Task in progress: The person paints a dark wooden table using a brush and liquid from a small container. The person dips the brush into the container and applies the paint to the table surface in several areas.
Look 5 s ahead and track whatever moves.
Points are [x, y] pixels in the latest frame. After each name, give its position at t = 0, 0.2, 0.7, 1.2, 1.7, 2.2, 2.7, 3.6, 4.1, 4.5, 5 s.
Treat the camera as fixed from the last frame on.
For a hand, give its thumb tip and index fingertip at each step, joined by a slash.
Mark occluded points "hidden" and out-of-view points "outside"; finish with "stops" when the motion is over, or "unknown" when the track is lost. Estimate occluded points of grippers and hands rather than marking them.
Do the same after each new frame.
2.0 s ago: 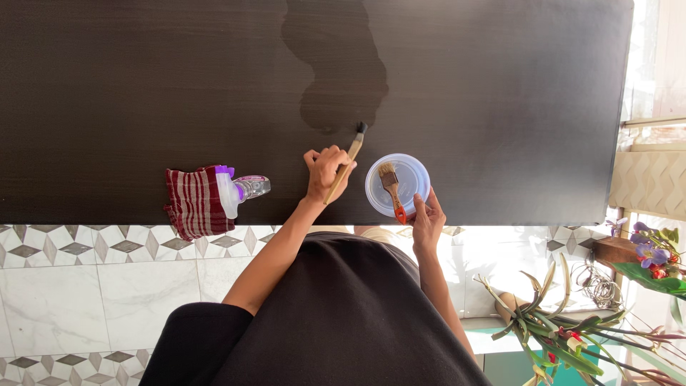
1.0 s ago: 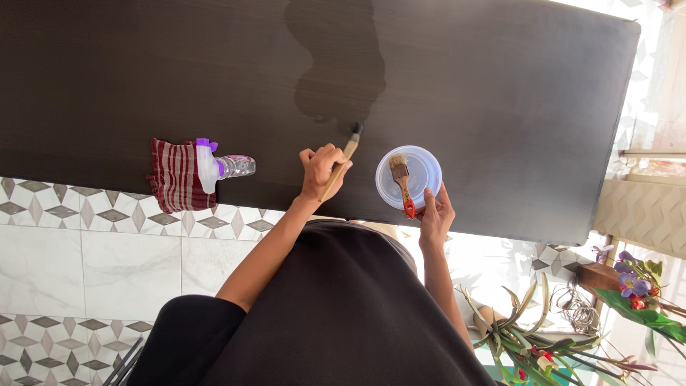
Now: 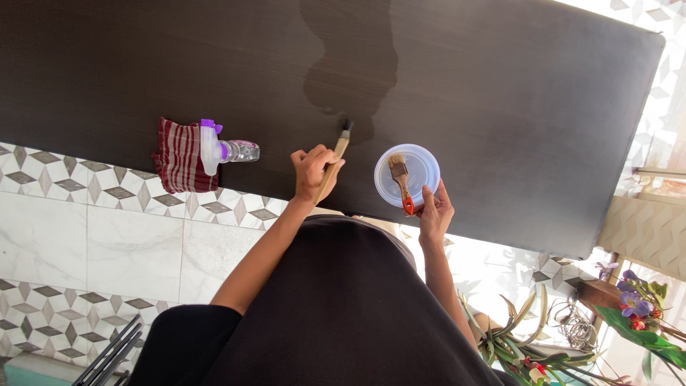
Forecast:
long wooden brush with black bristles: [333, 162] [339, 177] [326, 155] [322, 166] [312, 156] [311, 159] [317, 162] [355, 182] [352, 183] [320, 166] [352, 187]
round clear plastic container: [407, 176] [409, 177] [409, 178] [408, 175] [402, 174] [398, 174] [397, 178] [392, 164] [406, 166] [432, 170] [435, 172]
short red-handled paintbrush: [402, 182] [403, 184] [405, 184] [403, 181] [397, 181] [393, 181] [392, 183] [389, 171] [401, 173] [425, 176] [429, 177]
left hand: [343, 159]/[336, 164] [348, 178]/[338, 181] [335, 153]/[327, 157] [331, 167]/[325, 167] [320, 153]/[314, 159] [321, 156]/[313, 162] [327, 161]/[316, 169] [367, 177]/[368, 177] [369, 185]/[356, 189] [331, 160]/[320, 170] [361, 189]/[352, 194]
right hand: [424, 187]/[433, 174] [426, 189]/[435, 176] [427, 191]/[435, 177] [425, 187]/[435, 174] [419, 185]/[430, 173] [415, 187]/[426, 174] [413, 191]/[425, 178] [411, 179]/[422, 161] [424, 183]/[436, 163] [445, 189]/[457, 173] [448, 192]/[462, 176]

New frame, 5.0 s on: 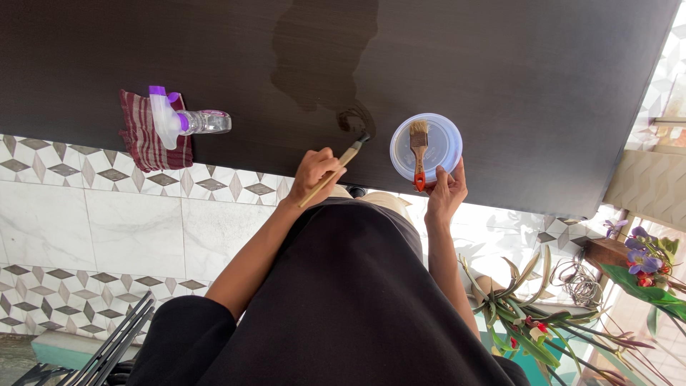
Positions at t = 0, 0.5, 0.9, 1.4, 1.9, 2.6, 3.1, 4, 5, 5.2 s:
long wooden brush with black bristles: [336, 169] [343, 170] [351, 154] [335, 145] [330, 148] [347, 138] [341, 151] [365, 150] [347, 124] [363, 126]
round clear plastic container: [426, 148] [432, 148] [439, 152] [445, 154] [443, 156] [435, 155] [430, 154] [438, 151] [445, 153] [446, 153]
short red-handled paintbrush: [419, 153] [425, 154] [431, 158] [439, 160] [435, 162] [429, 161] [424, 160] [432, 157] [440, 162] [442, 161]
left hand: [346, 171]/[337, 177] [353, 170]/[341, 177] [361, 154]/[354, 163] [343, 139]/[340, 150] [339, 140]/[335, 154] [356, 131]/[348, 143] [349, 145]/[341, 154] [375, 145]/[367, 155] [356, 116]/[347, 127] [374, 119]/[364, 129]
right hand: [439, 168]/[455, 150] [446, 168]/[460, 150] [453, 170]/[467, 153] [461, 172]/[474, 153] [458, 174]/[471, 156] [452, 172]/[463, 154] [445, 171]/[459, 153] [456, 165]/[465, 148] [467, 165]/[471, 147] [468, 164]/[472, 145]

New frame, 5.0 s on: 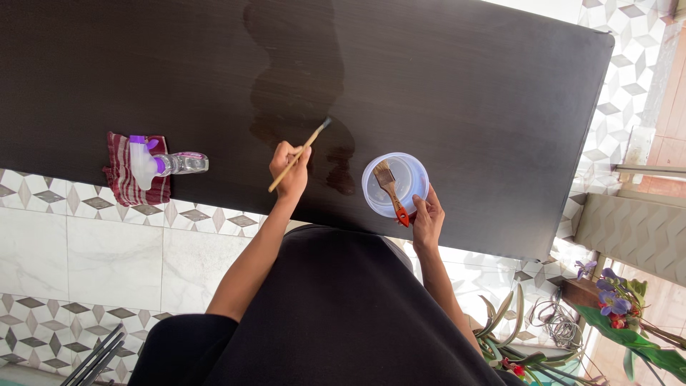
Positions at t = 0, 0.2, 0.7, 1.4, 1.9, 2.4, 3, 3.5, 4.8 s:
long wooden brush with black bristles: [300, 153] [317, 156] [312, 142] [318, 131] [309, 119] [296, 116] [300, 110] [299, 109] [285, 92]
round clear plastic container: [396, 184] [396, 184] [398, 187] [399, 183] [400, 180] [406, 178] [406, 172] [407, 169] [393, 135]
short red-handled paintbrush: [391, 192] [393, 192] [395, 195] [397, 190] [397, 186] [401, 183] [403, 179] [404, 175] [389, 142]
left hand: [310, 146]/[300, 156] [327, 150]/[318, 159] [322, 136]/[309, 143] [329, 126]/[318, 134] [318, 112]/[306, 121] [307, 109]/[296, 117] [310, 101]/[298, 113] [310, 101]/[296, 112] [297, 85]/[285, 94]
right hand: [415, 197]/[421, 180] [415, 195]/[421, 178] [419, 198]/[423, 180] [421, 197]/[426, 178] [420, 194]/[427, 175] [424, 193]/[430, 175] [425, 188]/[431, 170] [425, 184]/[432, 167] [410, 149]/[418, 131]

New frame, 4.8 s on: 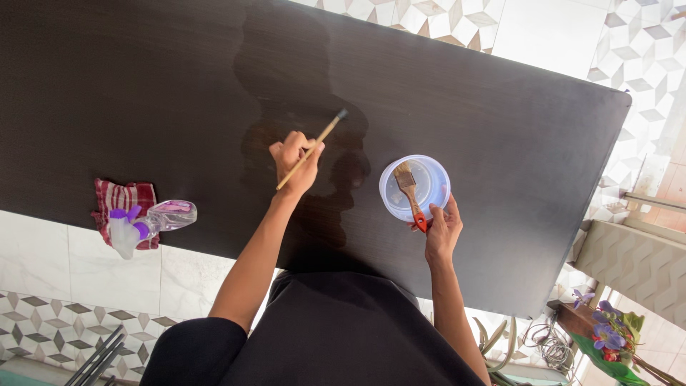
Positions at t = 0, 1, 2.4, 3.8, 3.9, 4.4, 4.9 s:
long wooden brush with black bristles: [312, 149] [310, 136] [292, 77] [334, 156] [335, 157] [359, 138] [355, 101]
round clear plastic container: [415, 189] [402, 173] [401, 165] [407, 178] [407, 179] stops
short red-handled paintbrush: [411, 195] [398, 181] [396, 172] [402, 184] [402, 185] [399, 190] [400, 190]
left hand: [324, 142]/[311, 152] [326, 128]/[309, 137] [300, 71]/[292, 78] [345, 156]/[333, 163] [345, 155]/[334, 163] [363, 134]/[361, 142] [357, 98]/[357, 104]
right hand: [432, 206]/[440, 186] [420, 192]/[427, 172] [418, 181]/[428, 164] [424, 196]/[434, 177] [424, 197]/[434, 178] [420, 201]/[430, 182] [422, 202]/[430, 181]

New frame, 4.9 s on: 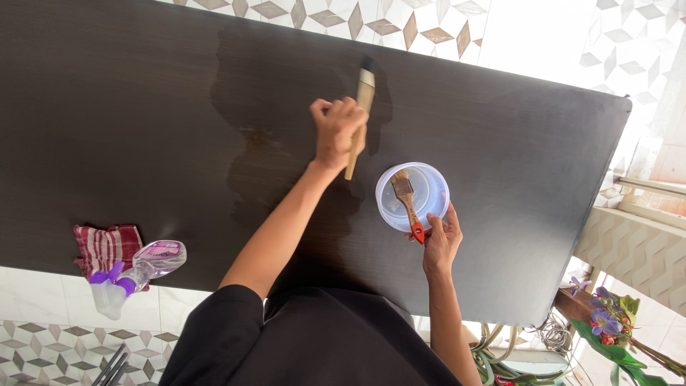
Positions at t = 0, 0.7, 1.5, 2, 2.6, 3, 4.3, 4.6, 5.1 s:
long wooden brush with black bristles: [359, 118] [353, 136] [339, 109] [325, 125] [335, 136] [334, 151] [353, 180] [352, 193] [367, 210]
round clear plastic container: [413, 197] [417, 199] [418, 212] [415, 214] [411, 216] [407, 216] [426, 233] [428, 233] [441, 239]
short red-handled paintbrush: [408, 205] [413, 207] [413, 218] [411, 221] [407, 222] [402, 222] [420, 240] [422, 238] [436, 246]
left hand: [361, 115]/[362, 122] [355, 134]/[358, 141] [344, 105]/[346, 114] [331, 121]/[331, 131] [339, 127]/[336, 141] [340, 147]/[333, 160] [359, 176]/[355, 186] [358, 184]/[351, 197] [372, 203]/[369, 213]
right hand: [431, 217]/[438, 194] [435, 219]/[444, 198] [435, 230]/[443, 209] [433, 233]/[443, 212] [428, 236]/[438, 214] [424, 236]/[435, 214] [442, 257]/[453, 234] [444, 255]/[455, 233] [459, 263]/[468, 239]

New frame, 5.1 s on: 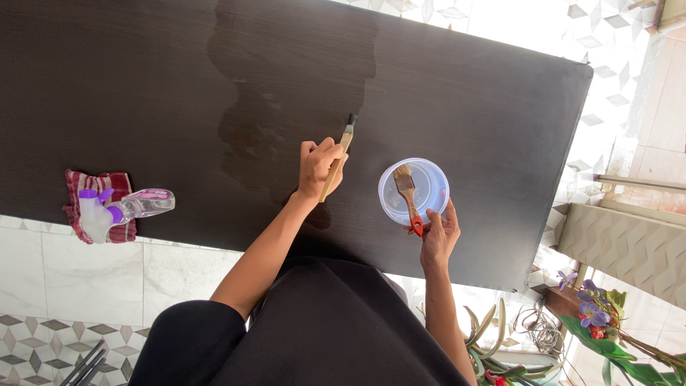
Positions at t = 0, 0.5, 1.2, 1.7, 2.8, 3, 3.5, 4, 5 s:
long wooden brush with black bristles: [339, 157] [338, 169] [328, 182] [316, 207] [295, 222] [284, 226] [304, 230] [315, 244] [307, 249]
round clear plastic container: [414, 192] [416, 201] [403, 207] [384, 218] [361, 230] [364, 232] [390, 241] [399, 242] [386, 235]
short red-handled paintbrush: [409, 198] [412, 207] [398, 213] [380, 224] [357, 237] [359, 239] [386, 248] [395, 250] [382, 242]
left hand: [344, 151]/[340, 159] [343, 165]/[343, 171] [334, 177]/[332, 185] [323, 202]/[318, 209] [302, 218]/[294, 227] [294, 222]/[285, 232] [313, 224]/[309, 234] [324, 237]/[318, 250] [322, 239]/[315, 246]
right hand: [431, 213]/[440, 191] [434, 221]/[442, 198] [419, 228]/[427, 206] [399, 239]/[410, 218] [374, 251]/[384, 232] [377, 253]/[386, 233] [406, 263]/[413, 241] [415, 263]/[423, 241] [403, 256]/[409, 234]

